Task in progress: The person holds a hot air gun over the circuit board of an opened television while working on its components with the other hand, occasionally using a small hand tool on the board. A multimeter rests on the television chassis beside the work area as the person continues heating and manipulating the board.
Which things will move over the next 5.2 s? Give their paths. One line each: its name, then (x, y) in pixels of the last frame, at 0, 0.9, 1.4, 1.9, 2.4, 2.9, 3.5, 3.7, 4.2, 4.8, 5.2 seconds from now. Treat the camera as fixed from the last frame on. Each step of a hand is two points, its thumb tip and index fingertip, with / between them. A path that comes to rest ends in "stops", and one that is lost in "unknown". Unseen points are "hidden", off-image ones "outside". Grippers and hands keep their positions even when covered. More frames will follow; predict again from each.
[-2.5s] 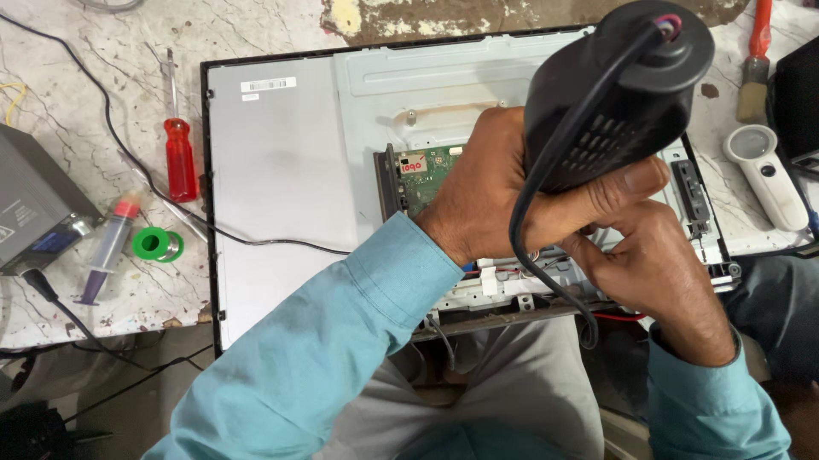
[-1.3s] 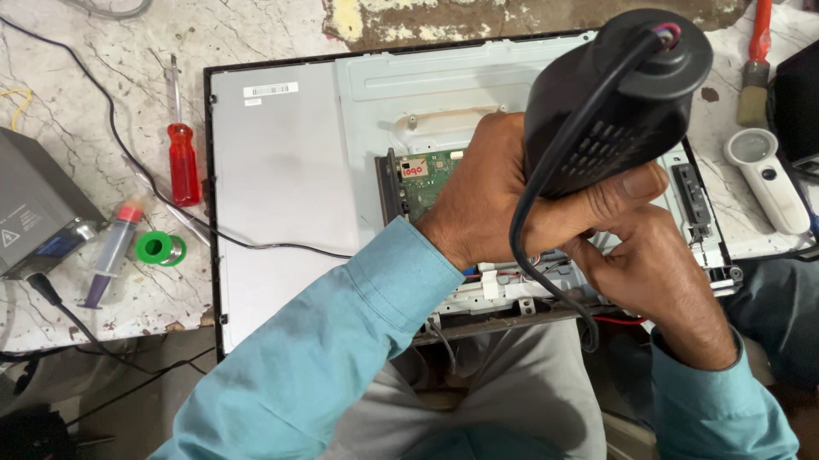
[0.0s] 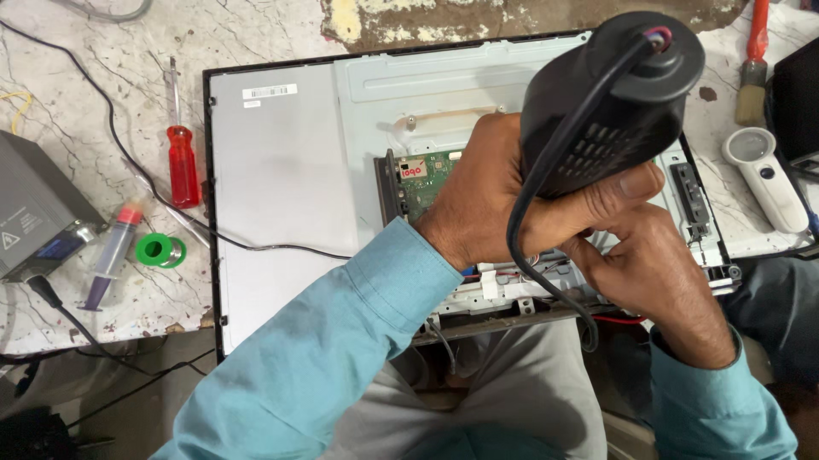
black hot air gun: (604, 112) (601, 112) (602, 111) (601, 112) (602, 111) (600, 111) (601, 113) (600, 114) (570, 118) stops
left hand: (665, 195)/(632, 177) (661, 193)/(634, 175) (662, 193)/(629, 181) (661, 193)/(627, 178) (665, 195)/(633, 179) (658, 192)/(627, 179) (660, 195)/(633, 177) (662, 195)/(635, 175) (642, 192)/(608, 162) (644, 196)/(607, 159) (642, 201)/(612, 169)
right hand: (564, 238)/(568, 213) (570, 244)/(564, 216) (571, 243)/(566, 212) (573, 246)/(566, 218) (573, 243)/(566, 215) (573, 244)/(568, 221) (572, 243)/(566, 222) (569, 242)/(563, 219) (559, 249)/(558, 225) (558, 248)/(557, 226) (563, 242)/(563, 224)

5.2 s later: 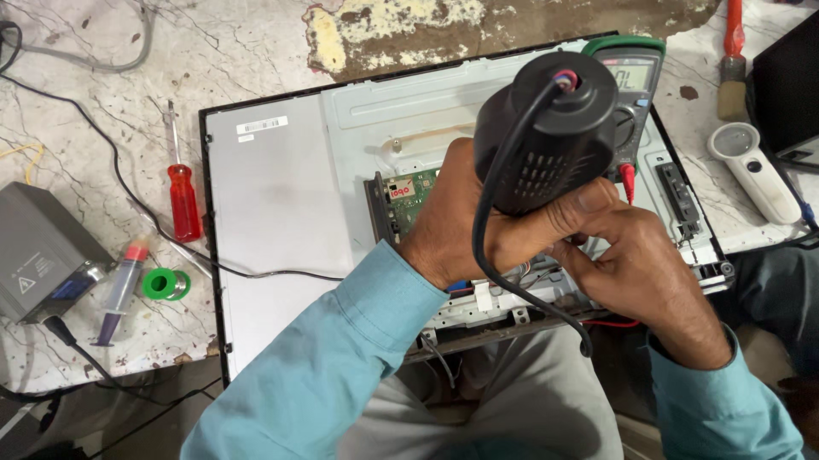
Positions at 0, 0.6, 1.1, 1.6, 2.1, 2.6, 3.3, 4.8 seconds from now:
black hot air gun: (545, 137) (547, 136) (549, 136) (547, 135) (514, 147) (441, 161) (438, 160) (544, 138)
left hand: (615, 208)/(589, 177) (614, 206)/(590, 175) (619, 207)/(592, 178) (619, 202)/(592, 174) (582, 190)/(555, 129) (532, 209)/(504, 210) (528, 207)/(504, 208) (615, 201)/(589, 170)
right hand: (557, 248)/(556, 230) (557, 246)/(555, 229) (558, 246)/(557, 227) (558, 247)/(555, 229) (546, 248)/(543, 227) (529, 248)/(530, 232) (532, 249)/(529, 233) (559, 243)/(559, 223)

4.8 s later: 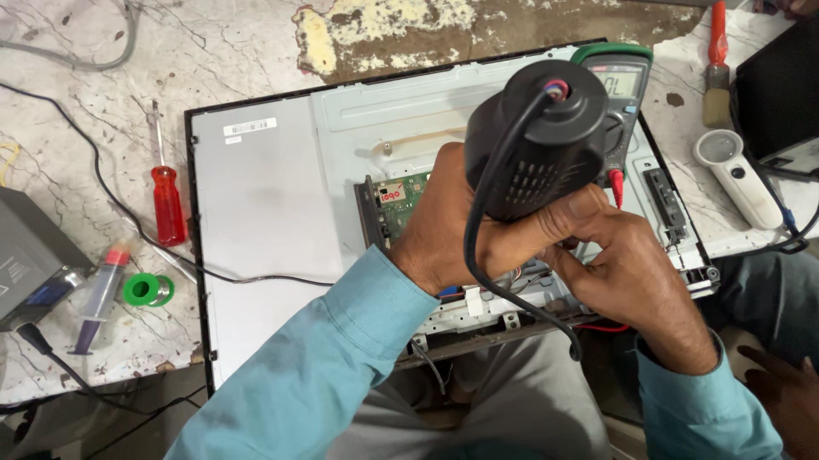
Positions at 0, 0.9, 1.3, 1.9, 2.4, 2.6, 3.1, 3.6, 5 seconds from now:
black hot air gun: (534, 144) (542, 141) (542, 140) (542, 142) (546, 143) (545, 142) (544, 141) (548, 141) (552, 138)

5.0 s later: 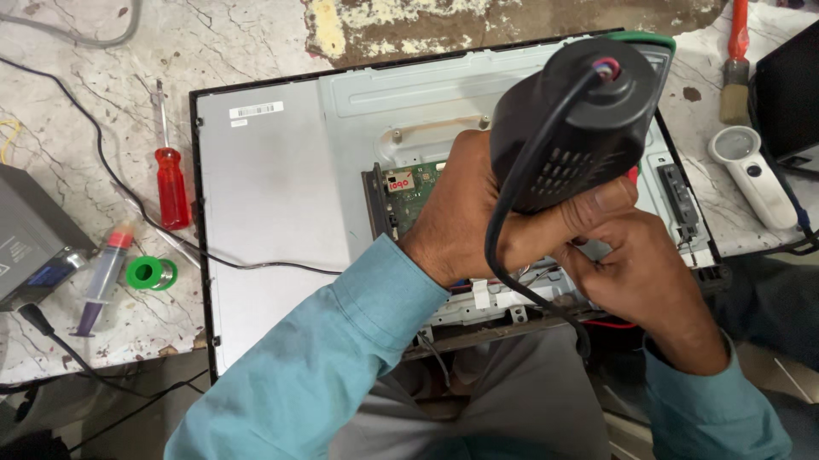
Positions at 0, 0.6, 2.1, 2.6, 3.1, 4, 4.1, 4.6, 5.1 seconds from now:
right hand: (557, 250)/(553, 231) (561, 250)/(554, 229) (564, 240)/(562, 221) (565, 246)/(560, 215) (564, 241)/(563, 218) (565, 242)/(560, 214) (565, 243)/(560, 222) (560, 251)/(555, 216) (556, 249)/(553, 223)

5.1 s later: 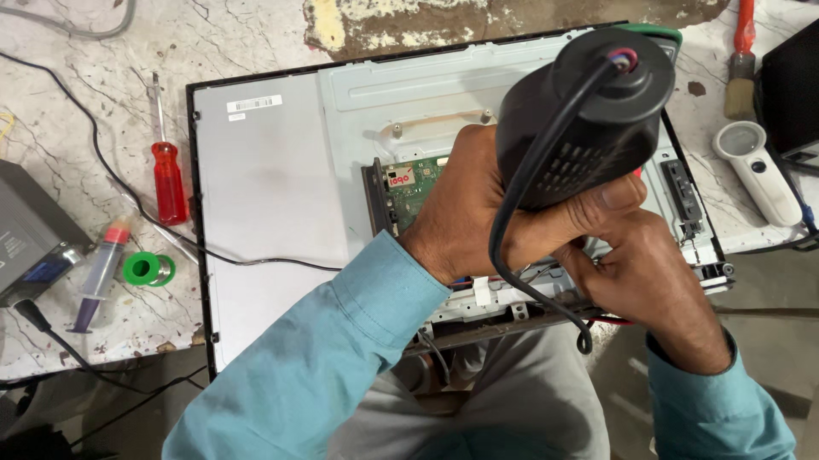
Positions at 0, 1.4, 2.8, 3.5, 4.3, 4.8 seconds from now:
black hot air gun: (580, 124) (583, 125) (433, 143) (458, 145) (484, 142) (499, 141)
metal tweezers: hidden hidden (549, 211) (553, 209) (559, 211) (575, 212)
left hand: (648, 205)/(613, 179) (648, 203)/(618, 178) (542, 198)/(505, 201) (557, 202)/(520, 211) (575, 200)/(532, 208) (584, 207)/(556, 205)
right hand: (558, 246)/(554, 220) (559, 243)/(557, 221) (551, 223)/(549, 204) (555, 219)/(553, 200) stops

